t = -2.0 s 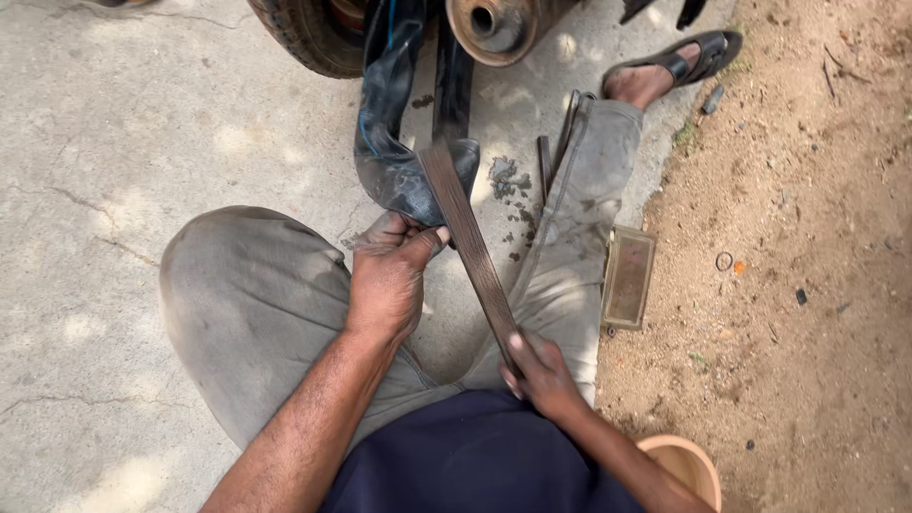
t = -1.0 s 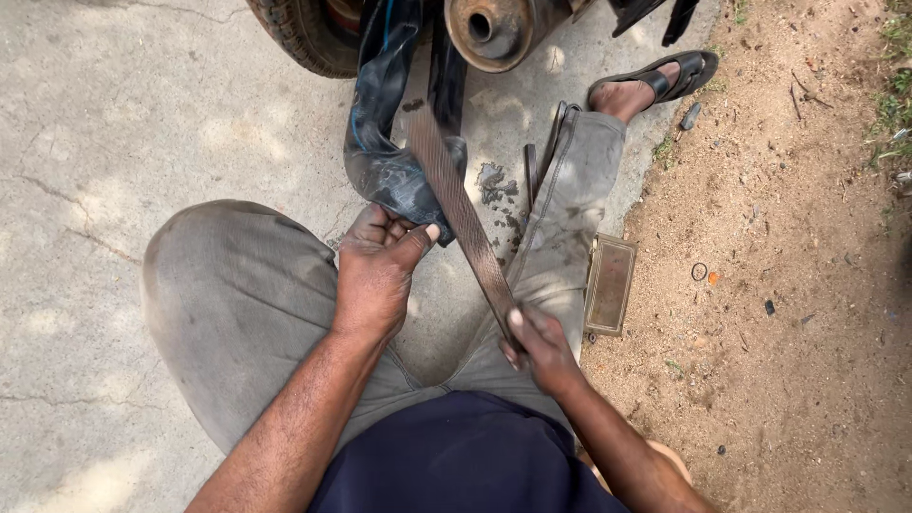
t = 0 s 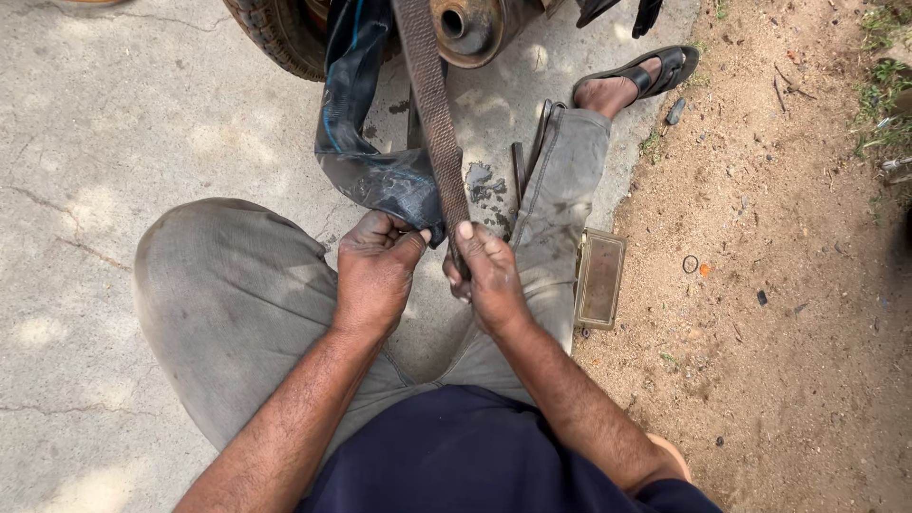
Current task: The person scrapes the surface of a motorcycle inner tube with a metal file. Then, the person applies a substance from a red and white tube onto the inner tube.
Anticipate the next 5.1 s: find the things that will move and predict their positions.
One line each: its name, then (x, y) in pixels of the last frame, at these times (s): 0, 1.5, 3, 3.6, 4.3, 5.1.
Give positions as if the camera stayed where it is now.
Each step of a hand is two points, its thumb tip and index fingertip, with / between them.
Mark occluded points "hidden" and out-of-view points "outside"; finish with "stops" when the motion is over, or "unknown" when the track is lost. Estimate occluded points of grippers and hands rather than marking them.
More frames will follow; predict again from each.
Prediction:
long flat metal file: (435, 121) (466, 279) (412, 113) (419, 120) (451, 136) (462, 274)
left hand: (426, 232)/(423, 230) (413, 222)/(412, 209) (420, 227)/(417, 214) (425, 230)/(425, 215) (425, 221)/(423, 208) (414, 224)/(412, 204)
right hand: (464, 236)/(456, 262) (499, 334)/(484, 345) (454, 243)/(447, 268) (459, 244)/(452, 269) (478, 242)/(467, 265) (501, 337)/(489, 353)

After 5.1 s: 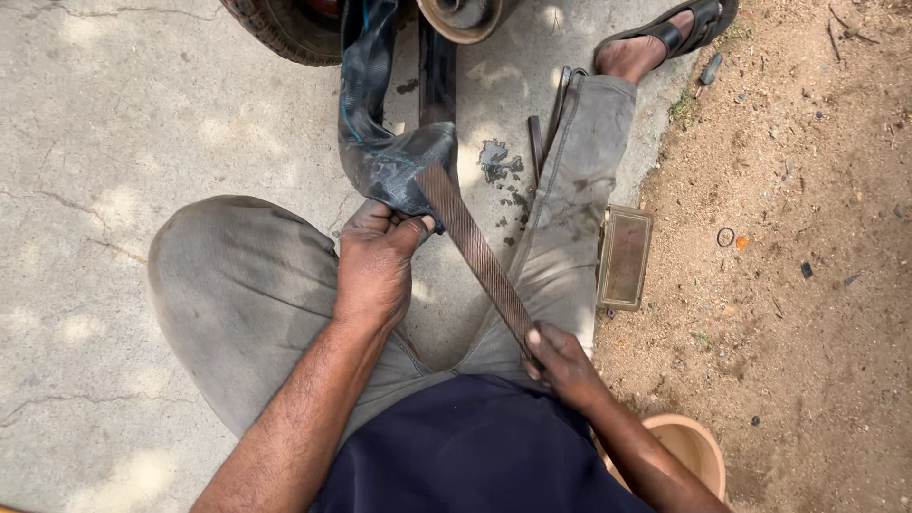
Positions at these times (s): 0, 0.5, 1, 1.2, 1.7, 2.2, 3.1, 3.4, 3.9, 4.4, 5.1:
long flat metal file: (482, 261) (471, 160) (440, 107) (484, 233) (457, 122) (437, 107) (481, 244) (431, 120) (459, 207) (483, 264) (508, 185)
left hand: (429, 217)/(425, 198) (435, 221)/(432, 202) (439, 226)/(438, 200) (440, 227)/(433, 198) (434, 221)/(432, 197) (433, 225)/(428, 202) (430, 224)/(421, 191) (444, 224)/(439, 210) (444, 228)/(444, 203) (432, 225)/(429, 199) (424, 231)/(419, 194)
right hand: (523, 323)/(512, 339) (517, 262)/(512, 282) (485, 224)/(479, 246) (532, 307)/(525, 329) (505, 248)/(498, 271) (477, 222)/(470, 248) (526, 315)/(523, 335) (481, 238)/(475, 263) (501, 300)/(497, 322) (525, 326)/(521, 345) (530, 273)/(519, 294)

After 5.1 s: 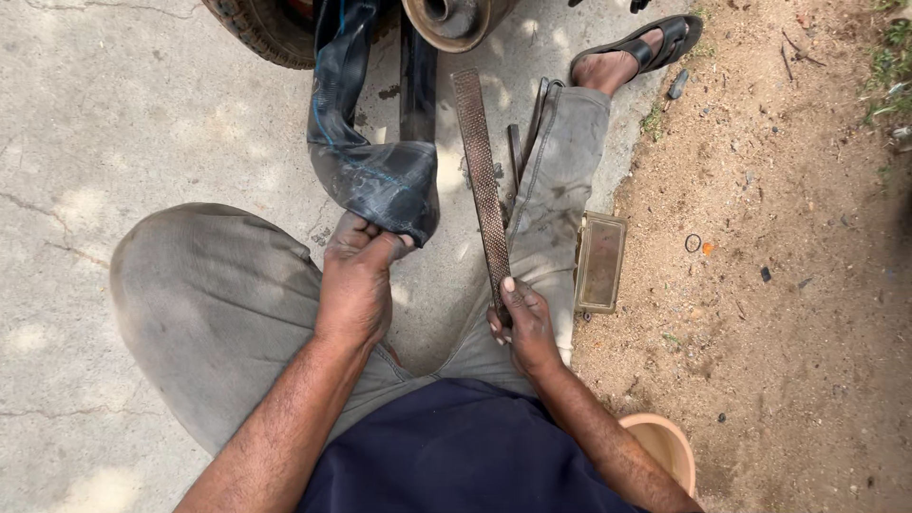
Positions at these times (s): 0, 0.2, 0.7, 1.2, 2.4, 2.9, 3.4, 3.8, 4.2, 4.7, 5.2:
long flat metal file: (484, 192) (508, 202) (495, 235) (437, 203) (407, 116) (396, 104) (388, 140) (440, 252) (400, 112) (393, 100) (386, 122)
left hand: (402, 238)/(396, 201) (388, 231)/(386, 207) (398, 234)/(391, 204) (395, 229)/(383, 207) (393, 212)/(387, 196) (411, 220)/(405, 206) (408, 225)/(405, 213) (389, 220)/(388, 200) (387, 225)/(388, 193) (400, 233)/(398, 194) (406, 229)/(407, 201)
right hand: (506, 279)/(495, 300) (507, 268)/(497, 291) (488, 297)/(496, 309) (482, 300)/(485, 322) (465, 246)/(471, 201) (444, 238)/(453, 190) (451, 274)/(452, 229) (485, 325)/(483, 283) (464, 243)/(465, 201) (438, 221)/(443, 175) (439, 246)/(444, 205)

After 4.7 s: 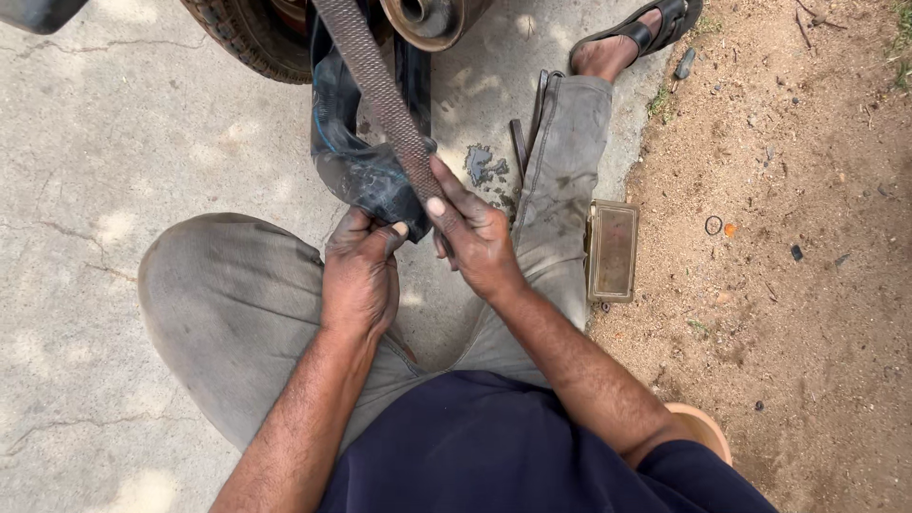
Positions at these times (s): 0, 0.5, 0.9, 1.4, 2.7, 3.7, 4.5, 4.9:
long flat metal file: (388, 103) (385, 125) (450, 259) (450, 229) (451, 248) (410, 139) (452, 240) (417, 128)
left hand: (403, 229)/(398, 192) (408, 225)/(407, 198) (394, 216)/(388, 182) (384, 217)/(374, 194) (396, 219)/(389, 191) (389, 223)/(385, 186) (397, 222)/(395, 189) (402, 225)/(390, 178)
right hand: (440, 216)/(443, 172) (444, 241)/(447, 201) (500, 325)/(496, 287) (509, 303)/(502, 266) (501, 321)/(495, 285) (476, 251)/(476, 213) (497, 317)/(494, 277) (483, 240)/(481, 199)

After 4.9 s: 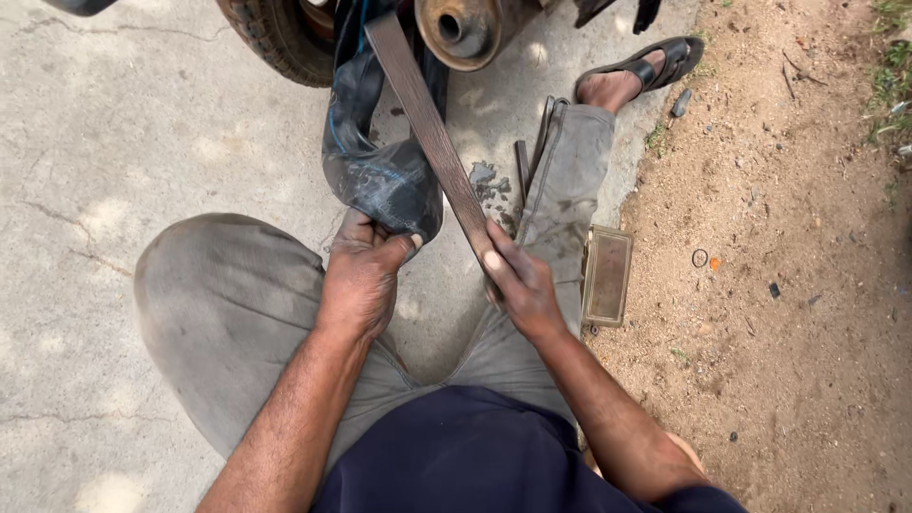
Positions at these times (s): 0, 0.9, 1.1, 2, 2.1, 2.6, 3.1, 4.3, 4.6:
long flat metal file: (433, 143) (437, 231) (401, 131) (452, 227) (443, 251) (416, 155) (496, 179) (445, 240) (436, 255)
left hand: (414, 238)/(406, 190) (411, 230)/(411, 201) (413, 235)/(411, 201) (404, 234)/(404, 202) (409, 234)/(411, 204) (395, 243)/(398, 205) (394, 232)/(400, 206) (407, 247)/(392, 207) (403, 245)/(401, 220)
right hand: (489, 258)/(490, 218) (481, 314)/(476, 279) (455, 236)/(455, 197) (498, 307)/(495, 269) (492, 332)/(490, 295) (464, 281)/(489, 292) (480, 275)/(488, 287) (499, 311)/(505, 337) (486, 325)/(488, 350)

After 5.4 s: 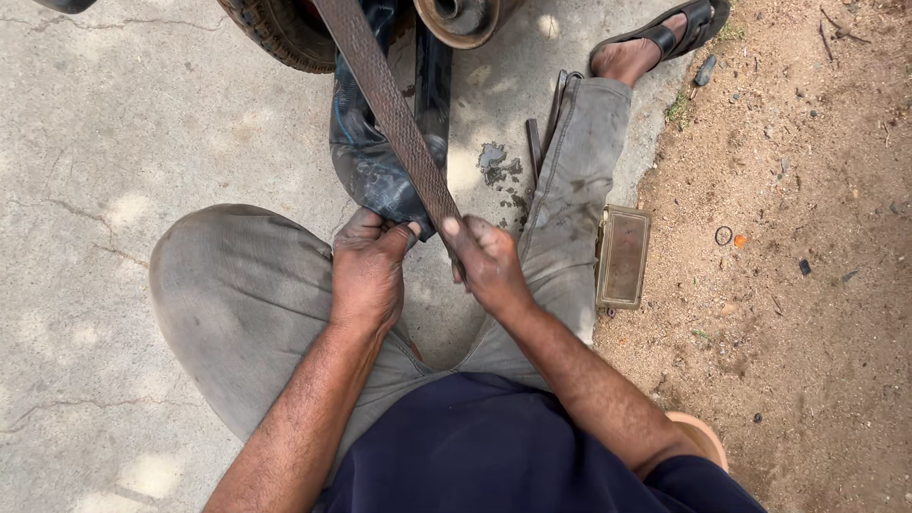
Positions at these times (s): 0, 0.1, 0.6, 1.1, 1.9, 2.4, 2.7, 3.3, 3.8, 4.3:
long flat metal file: (398, 121) (410, 116) (397, 112) (420, 198) (423, 117) (416, 129) (469, 249) (464, 259) (437, 181) (434, 119)
right hand: (454, 229)/(455, 258) (464, 223)/(464, 250) (452, 220)/(452, 249) (467, 287)/(470, 315) (477, 229)/(478, 257) (461, 236)/(462, 264) (510, 311)/(501, 325) (509, 320)/(509, 344) (492, 268)/(496, 295) (467, 212)/(464, 242)

